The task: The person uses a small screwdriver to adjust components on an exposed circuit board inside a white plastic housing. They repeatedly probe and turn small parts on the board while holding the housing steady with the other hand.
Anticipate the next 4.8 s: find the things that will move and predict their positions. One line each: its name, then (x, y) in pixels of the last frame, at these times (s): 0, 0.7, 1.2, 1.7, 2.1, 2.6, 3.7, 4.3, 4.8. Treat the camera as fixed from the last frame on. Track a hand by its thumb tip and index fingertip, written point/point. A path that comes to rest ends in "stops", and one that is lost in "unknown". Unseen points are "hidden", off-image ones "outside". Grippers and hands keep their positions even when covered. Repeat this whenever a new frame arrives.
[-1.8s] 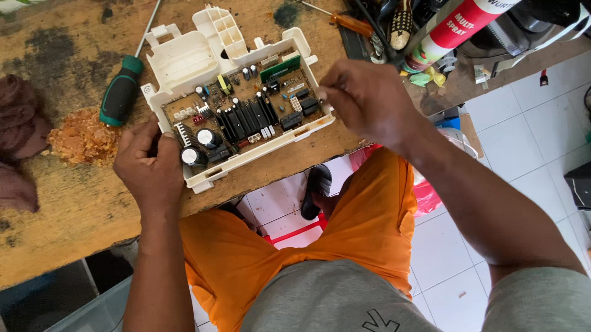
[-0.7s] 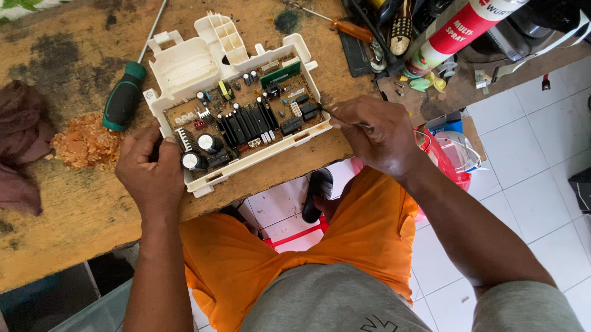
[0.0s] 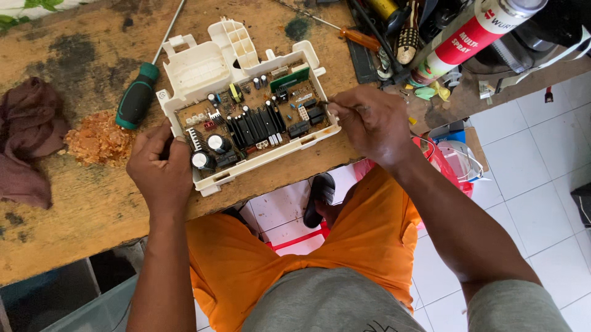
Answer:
small thin metal screwdriver: (340, 109) (336, 90) (333, 76) (328, 67) (333, 60) (323, 65) (330, 68) (346, 78) hidden
right hand: (335, 101)/(332, 103) (310, 68)/(329, 72) (318, 70)/(332, 82) (313, 66)/(328, 82) (317, 60)/(333, 69) (304, 71)/(322, 79) (312, 74)/(333, 84) (328, 76)/(341, 86) (317, 99)/(318, 100)

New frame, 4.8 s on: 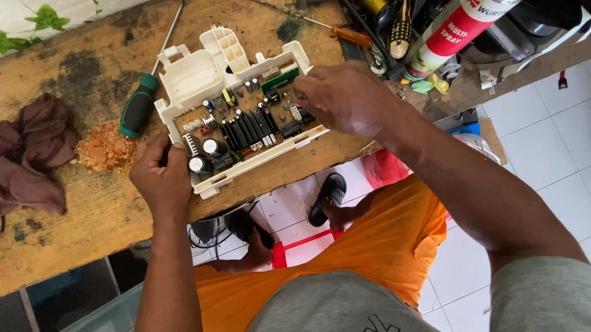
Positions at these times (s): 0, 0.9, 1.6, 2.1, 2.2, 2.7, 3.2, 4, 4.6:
small thin metal screwdriver: hidden hidden (331, 61) (327, 55) (326, 54) (323, 47) (317, 63) (321, 63) hidden
right hand: (308, 100)/(308, 100) (300, 106)/(292, 102) (317, 52)/(335, 66) (289, 86)/(298, 81) (292, 88)/(298, 90) (308, 39)/(327, 58) (311, 60)/(317, 72) (308, 66)/(329, 68) (311, 107)/(308, 106)

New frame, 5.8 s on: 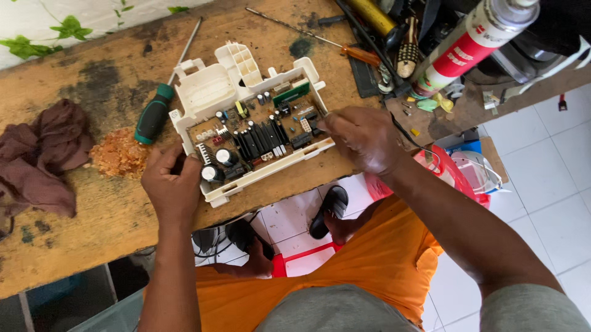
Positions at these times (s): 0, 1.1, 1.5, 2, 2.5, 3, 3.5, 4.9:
small thin metal screwdriver: hidden (337, 120) (336, 127) (335, 130) (331, 127) (329, 124) (294, 135) (330, 110)
left hand: (194, 156)/(187, 142) (192, 156)/(184, 142) (191, 155)/(184, 141) (193, 155)/(186, 140) (191, 154)/(182, 137) (190, 155)/(180, 136) (198, 152)/(190, 135) (196, 152)/(181, 131)
right hand: (323, 127)/(327, 129) (331, 124)/(328, 124) (332, 129)/(326, 128) (329, 133)/(318, 129) (324, 129)/(316, 126) (323, 126)/(314, 123) (291, 141)/(275, 135) (320, 110)/(322, 104)

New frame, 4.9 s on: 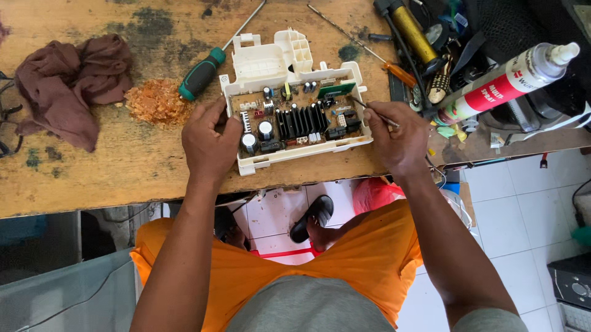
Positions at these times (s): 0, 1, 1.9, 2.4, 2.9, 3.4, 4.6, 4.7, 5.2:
small thin metal screwdriver: (373, 112) (373, 119) (379, 118) (383, 117) (378, 121) (386, 126) (374, 129) (377, 127) (372, 127)
left hand: (234, 120)/(224, 97) (231, 117)/(223, 97) (224, 119)/(212, 98) (227, 113)/(228, 118) (229, 106)/(225, 90) (238, 91)/(226, 69) (237, 95)/(226, 63) stops
right hand: (364, 109)/(367, 105) (367, 122)/(367, 114) (277, 130)/(267, 123) (378, 112)/(376, 107) (377, 119)/(377, 111) (381, 121)/(382, 119) (369, 122)/(366, 125) (371, 122)/(368, 123) (368, 121)/(364, 120)

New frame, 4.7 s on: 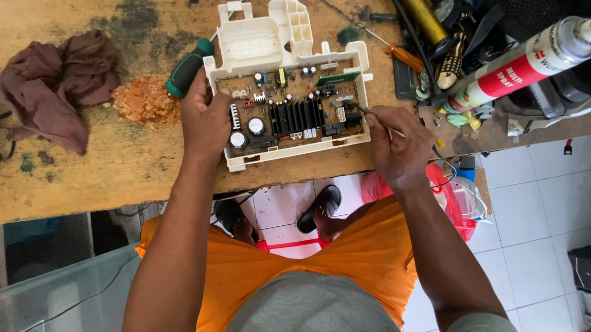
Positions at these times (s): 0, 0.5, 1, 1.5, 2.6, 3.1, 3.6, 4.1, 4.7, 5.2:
small thin metal screwdriver: (377, 120) (371, 120) (385, 108) (381, 103) (374, 103) (382, 97) (317, 59) (351, 62) (371, 87) (385, 74)
left hand: (224, 88)/(213, 54) (226, 90)/(217, 54) (227, 90)/(217, 55) (227, 91)/(215, 57) (226, 92)/(214, 56) (227, 92)/(216, 56) (231, 89)/(224, 59) (227, 88)/(210, 59) (228, 99)/(206, 61) (228, 98)/(204, 62)
right hand: (371, 114)/(367, 115) (367, 114)/(362, 112) (383, 104)/(379, 103) (375, 99)/(372, 99) (369, 95)/(363, 91) (381, 93)/(376, 91) (318, 57)/(306, 54) (335, 64)/(335, 58) (353, 86)/(350, 90) (377, 69)/(373, 71)

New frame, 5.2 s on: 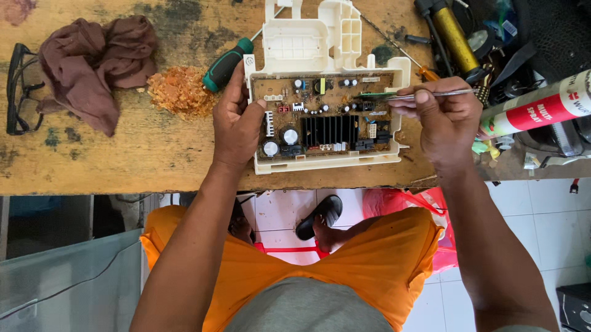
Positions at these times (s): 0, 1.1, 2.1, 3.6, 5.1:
small thin metal screwdriver: (423, 96) (413, 91) (405, 81) (392, 86) (393, 97)
right hand: (416, 90)/(410, 92) (411, 85)/(418, 87) (393, 76)/(397, 85) (377, 80)/(378, 94) (390, 92)/(388, 97)

